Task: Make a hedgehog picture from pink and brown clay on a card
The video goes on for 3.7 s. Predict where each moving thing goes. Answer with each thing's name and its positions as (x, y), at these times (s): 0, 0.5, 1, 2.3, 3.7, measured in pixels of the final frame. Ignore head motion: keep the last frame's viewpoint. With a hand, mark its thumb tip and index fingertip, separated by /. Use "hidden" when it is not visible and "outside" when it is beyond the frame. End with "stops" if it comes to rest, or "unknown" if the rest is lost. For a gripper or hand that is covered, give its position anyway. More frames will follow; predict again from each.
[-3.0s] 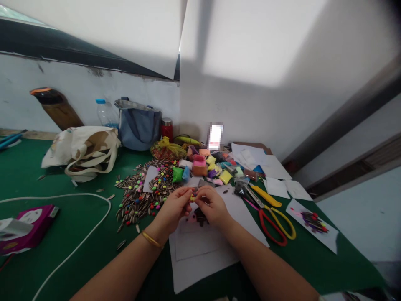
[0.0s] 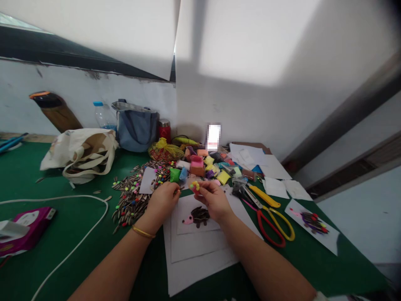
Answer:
sunflower seed: (180, 189) (188, 189) (188, 192) (188, 198) (188, 198)
left hand: (179, 191)/(179, 192) (186, 194)/(188, 194) (187, 196)/(189, 197) (181, 184)/(182, 181) (168, 196)/(170, 198)

